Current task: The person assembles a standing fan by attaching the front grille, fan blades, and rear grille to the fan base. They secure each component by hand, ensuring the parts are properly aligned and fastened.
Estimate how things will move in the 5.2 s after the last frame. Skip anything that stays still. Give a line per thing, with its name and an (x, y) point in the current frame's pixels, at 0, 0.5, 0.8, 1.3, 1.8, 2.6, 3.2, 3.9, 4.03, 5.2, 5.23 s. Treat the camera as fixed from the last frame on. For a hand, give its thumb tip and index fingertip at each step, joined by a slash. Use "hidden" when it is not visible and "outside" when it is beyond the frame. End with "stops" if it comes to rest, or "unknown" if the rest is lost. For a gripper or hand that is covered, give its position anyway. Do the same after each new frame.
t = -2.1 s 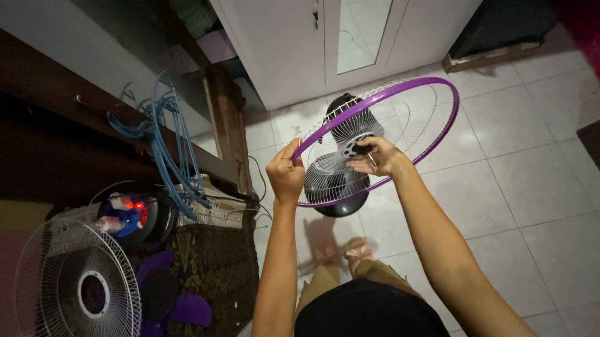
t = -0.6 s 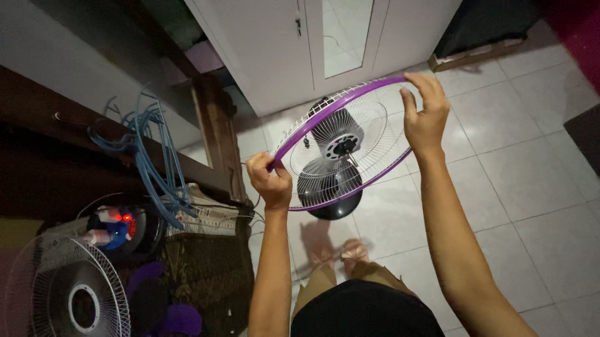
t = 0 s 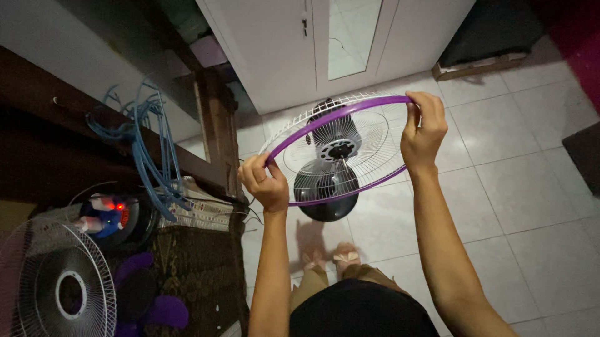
purple plastic rim ring: (339, 150) (345, 152) (357, 166) (286, 200) (140, 272) (62, 281) (57, 295) (58, 298) (55, 301) (46, 300) (46, 300)
left hand: (269, 158)/(266, 154) (274, 155)/(274, 150) (272, 162)/(267, 154) (187, 242)/(173, 236) outside outside outside outside outside (75, 336)/outside (75, 336)/outside
right hand: (412, 101)/(410, 93) (410, 105)/(407, 97) (418, 108)/(413, 101) (363, 107)/(355, 102) (185, 181)/(179, 178) (138, 201)/(137, 199) (107, 229)/(102, 216) (105, 250)/(106, 226) (106, 254)/(106, 230) (112, 263)/(127, 232) (110, 264)/(126, 232)

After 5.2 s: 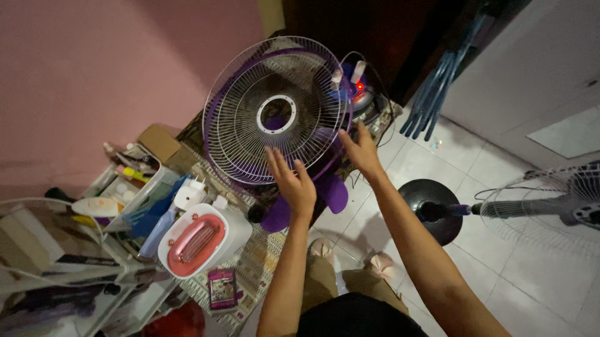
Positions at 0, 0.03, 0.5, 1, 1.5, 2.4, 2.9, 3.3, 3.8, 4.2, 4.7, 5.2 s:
white wire rear grille: (548, 208) (548, 208) (548, 208) (548, 208) (548, 208) (530, 205) (531, 205) (531, 208) (533, 212) (533, 212) (532, 209) (528, 211)
black lock nut: outside outside outside outside outside (564, 214) (562, 214) (566, 215) (563, 217) (572, 218) (562, 215) (567, 219)
left hand: (297, 159)/(274, 146) (297, 159)/(274, 146) (328, 152)/(310, 134) (479, 177)/(479, 151) outside outside outside outside outside outside outside outside
right hand: (342, 131)/(361, 118) (341, 130)/(361, 117) (359, 131)/(382, 109) (497, 168)/(522, 151) outside (571, 208)/(549, 215) (567, 207)/(554, 210) (576, 211)/(551, 215) (576, 214)/(546, 220) (584, 212)/(568, 208) (568, 209)/(557, 214) (573, 219)/(547, 219)

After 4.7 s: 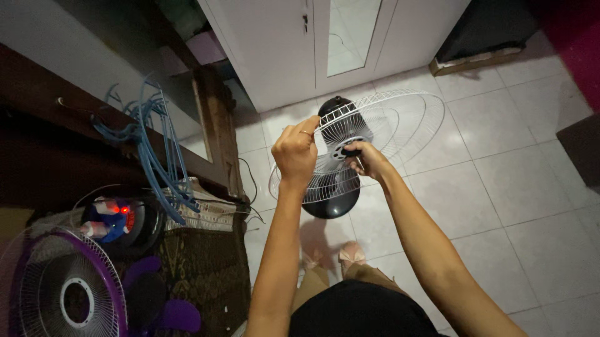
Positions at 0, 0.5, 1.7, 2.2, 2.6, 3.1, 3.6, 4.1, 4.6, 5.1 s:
right hand: (347, 147)/(347, 154) (351, 154)/(345, 165) (351, 150)/(352, 155) (356, 151)/(354, 155) (351, 153)/(355, 159) (351, 150)/(355, 158) (355, 148)/(360, 165) (353, 155)/(356, 153) (349, 153)/(361, 155) (343, 155)/(368, 152)

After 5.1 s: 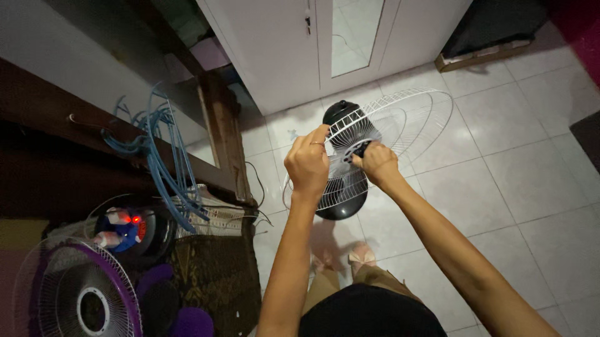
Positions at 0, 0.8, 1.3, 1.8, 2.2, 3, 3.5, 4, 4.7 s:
white wire rear grille: (362, 150) (363, 159) (365, 156) (368, 158) (368, 158) (366, 161) (366, 160) (365, 157) (357, 150)
left hand: (319, 146)/(326, 129) (318, 148)/(326, 133) (321, 145)/(329, 132) (320, 148)/(329, 133) (322, 149)/(330, 133) (319, 148)/(327, 133) (319, 149)/(329, 136) (314, 149)/(322, 132) (350, 158)/(362, 163)
right hand: (349, 159)/(374, 155) (358, 156)/(371, 162) (352, 163)/(378, 154) (362, 154)/(366, 168) (358, 155)/(362, 162) (359, 161)/(367, 165) (361, 158)/(359, 163) (358, 158)/(362, 166) (405, 119)/(423, 117)

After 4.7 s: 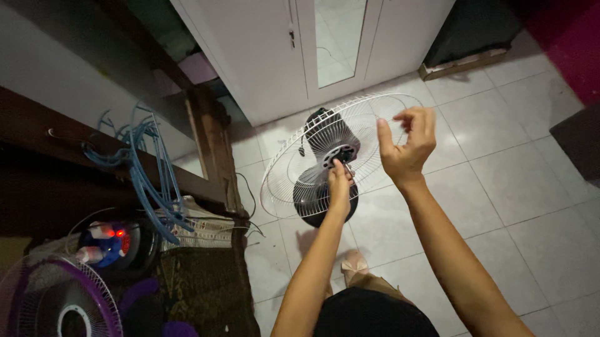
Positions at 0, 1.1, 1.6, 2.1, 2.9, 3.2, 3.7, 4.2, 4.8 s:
left hand: (334, 162)/(346, 167) (323, 155)/(340, 158) (329, 156)/(337, 166) (328, 159)/(340, 164) (326, 159)/(340, 160) (330, 158)/(339, 158) (339, 153)/(337, 168) (329, 159)/(342, 159) (331, 161)/(347, 161)
right hand: (380, 120)/(396, 117) (346, 112)/(344, 102) (335, 153)/(346, 165) (330, 162)/(339, 165) (335, 157)/(341, 162) (340, 160)/(342, 159) (349, 152)/(337, 160) (337, 155)/(340, 157) (342, 154)/(349, 169)

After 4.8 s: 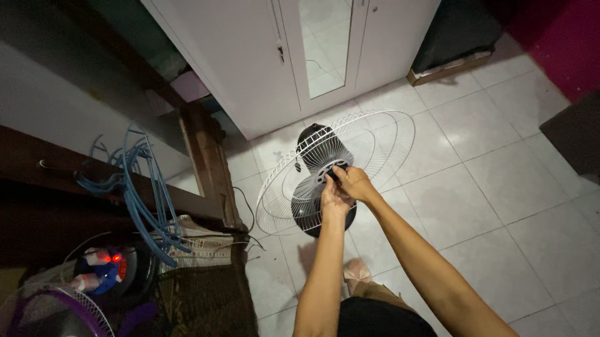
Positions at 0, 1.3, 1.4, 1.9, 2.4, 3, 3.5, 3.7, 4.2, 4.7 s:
right hand: (335, 168)/(343, 181) (334, 167)/(343, 178) (335, 167)/(344, 178) (339, 166)/(343, 178) (349, 163)/(341, 183) (336, 166)/(337, 182) (335, 165)/(343, 175) (329, 174)/(346, 172) stops

